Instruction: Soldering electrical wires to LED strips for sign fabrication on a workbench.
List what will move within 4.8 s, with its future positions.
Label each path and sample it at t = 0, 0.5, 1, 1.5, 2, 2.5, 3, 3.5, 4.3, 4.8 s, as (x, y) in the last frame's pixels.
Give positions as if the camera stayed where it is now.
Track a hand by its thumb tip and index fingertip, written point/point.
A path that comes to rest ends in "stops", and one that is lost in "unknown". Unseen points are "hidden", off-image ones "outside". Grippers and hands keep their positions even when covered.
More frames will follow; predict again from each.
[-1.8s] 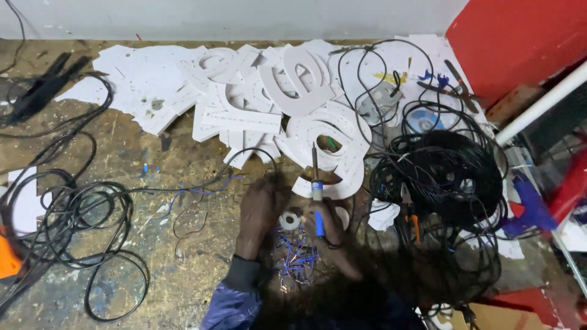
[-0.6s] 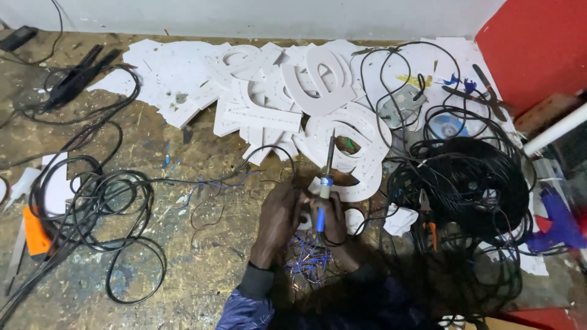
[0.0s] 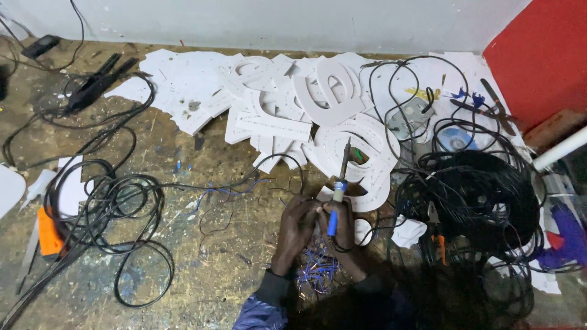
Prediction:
blue-handled soldering iron: (339, 191) (339, 192) (349, 194) (369, 199) (356, 218) (358, 226) (359, 226) (358, 225) (355, 225) (354, 224)
left hand: (321, 208)/(324, 205) (320, 208)/(319, 206) (300, 212)/(308, 204) (291, 205)/(288, 203) (296, 203)/(295, 202) (302, 199)/(303, 199) (308, 199)/(307, 198) (310, 201)/(309, 199) (308, 205)/(304, 200) (302, 200)/(297, 200)
right hand: (323, 209)/(326, 209) (322, 206)/(325, 209) (342, 202)/(343, 205) (367, 228)/(375, 203) (362, 235)/(364, 227) (375, 240)/(369, 232) (375, 238)/(370, 231) (376, 237)/(371, 226) (371, 238)/(366, 225) (370, 239)/(365, 226)

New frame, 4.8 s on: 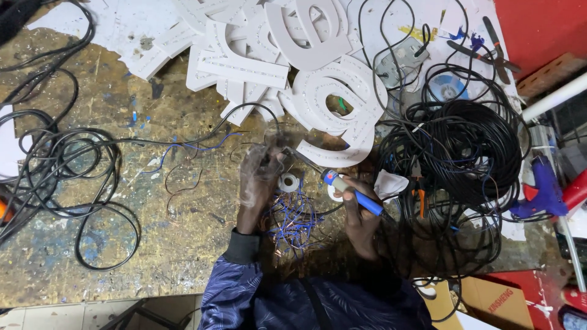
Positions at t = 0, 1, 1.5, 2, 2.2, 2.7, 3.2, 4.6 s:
short brown wire piece: (187, 189) (187, 189) (187, 189) (187, 189) (187, 189) (170, 187) (237, 163) (284, 149)
left hand: (278, 153)/(273, 153) (282, 154)/(280, 152) (275, 156)/(277, 155) (278, 177)/(279, 174) (300, 196)/(298, 184) (216, 184)/(208, 175) (240, 161)/(240, 165) (278, 157)/(278, 144)
right hand: (349, 193)/(345, 179) (348, 192)/(344, 179) (358, 191)/(354, 176) (364, 191)/(357, 176) (362, 194)/(356, 178) (358, 192)/(352, 177) (358, 191)/(354, 178) (347, 194)/(342, 179)

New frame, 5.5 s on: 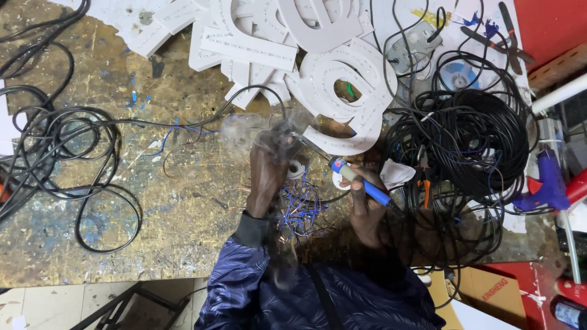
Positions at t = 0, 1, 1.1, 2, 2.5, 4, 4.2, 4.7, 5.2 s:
short brown wire piece: (292, 136) (290, 148) (288, 154) (280, 174) hidden hidden hidden hidden hidden
short blue wire piece: (215, 132) (215, 132) (215, 132) (215, 132) (219, 119) (291, 136) stops
left hand: (292, 137)/(291, 133) (287, 148)/(284, 146) (289, 156)/(286, 145) (284, 173)/(282, 165) (246, 116)/(249, 115) (288, 140)/(291, 138) (288, 139)/(290, 137) (288, 140)/(289, 137) (290, 142)/(288, 143)

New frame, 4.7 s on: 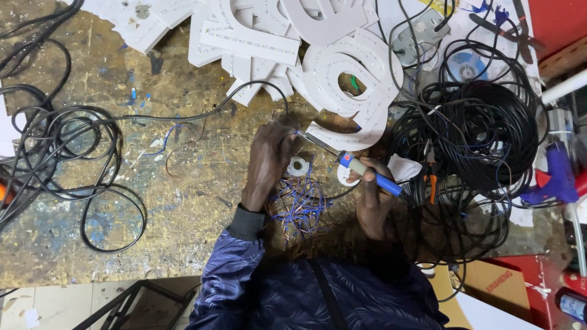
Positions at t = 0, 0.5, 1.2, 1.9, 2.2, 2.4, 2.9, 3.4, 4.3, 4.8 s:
blue-handled soldering iron: (348, 160) (348, 161) (347, 160) (343, 159) (345, 155) (352, 142) (337, 122) (358, 120) (350, 163) (348, 161)
short blue wire piece: (294, 134) (295, 134) (293, 179) hidden hidden hidden hidden hidden hidden hidden
short brown wire piece: (172, 152) (172, 152) (172, 152) (170, 151) (177, 141) (247, 136) (302, 148) (278, 127) (280, 119) (279, 118)
left hand: (292, 138)/(293, 134) (294, 140)/(292, 140) (297, 183)/(299, 178) (214, 128)/(208, 130) (227, 131)/(223, 132) (248, 134)/(251, 138) (307, 154)/(310, 149) (275, 143)/(278, 144) (291, 136)/(293, 136) (292, 137)/(294, 137)
right hand: (370, 173)/(364, 160) (370, 174)/(363, 160) (372, 174)/(365, 161) (369, 172)/(360, 159) (367, 172)/(360, 158) (353, 168)/(353, 152) (312, 153)/(321, 139) (341, 151)/(344, 146) (370, 178)/(362, 165) (371, 177)/(363, 162)

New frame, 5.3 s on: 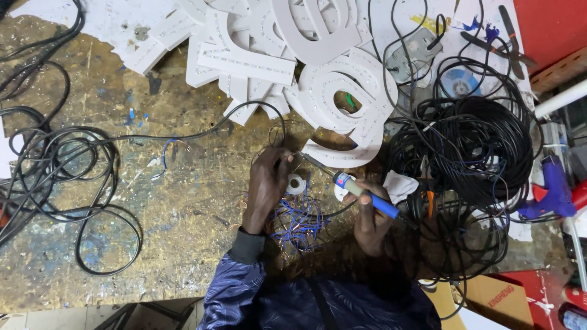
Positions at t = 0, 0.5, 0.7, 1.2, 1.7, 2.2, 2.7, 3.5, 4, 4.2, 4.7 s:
left hand: (290, 158)/(291, 157) (292, 158)/(292, 160) (287, 161)/(287, 165) (298, 165)/(294, 164) (303, 159)/(300, 160) (295, 159)/(295, 158) (293, 159)/(294, 159) (294, 157)/(293, 159) (299, 158)/(296, 161) (302, 158)/(301, 162) (291, 159)/(290, 159)

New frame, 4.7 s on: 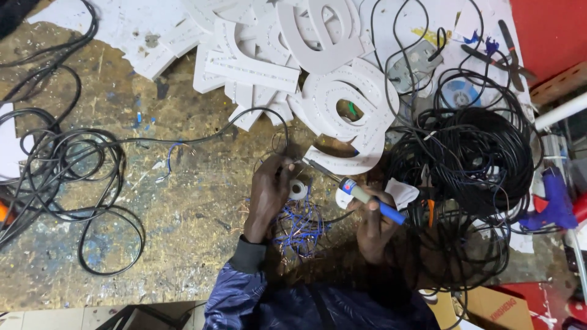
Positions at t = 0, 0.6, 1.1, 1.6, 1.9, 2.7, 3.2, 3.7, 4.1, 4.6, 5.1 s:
blue-handled soldering iron: (349, 186) (350, 186) (350, 186) (344, 184) (333, 177) (318, 169) (339, 167) (356, 179) (351, 183) stops
short brown wire piece: (274, 143) (272, 149) (270, 153) (266, 153) (266, 153) hidden hidden hidden hidden hidden hidden
short blue wire piece: (171, 150) (171, 150) (171, 150) (171, 150) (171, 150) (163, 154) (177, 149) (292, 164) (294, 161) stops
left hand: (292, 164)/(292, 164) (289, 181)/(288, 179) (281, 189)/(282, 186) (286, 211)/(286, 208) (285, 203)/(282, 197) (168, 177)/(161, 183) (176, 152)/(178, 145) (291, 164)/(294, 166) stops
right hand: (375, 203)/(365, 189) (378, 201)/(367, 186) (377, 202)/(366, 186) (368, 198)/(360, 186) (355, 189)/(347, 178) (338, 176)/(330, 169) (364, 178)/(356, 168) (381, 188)/(371, 181) (378, 192)/(367, 184) stops

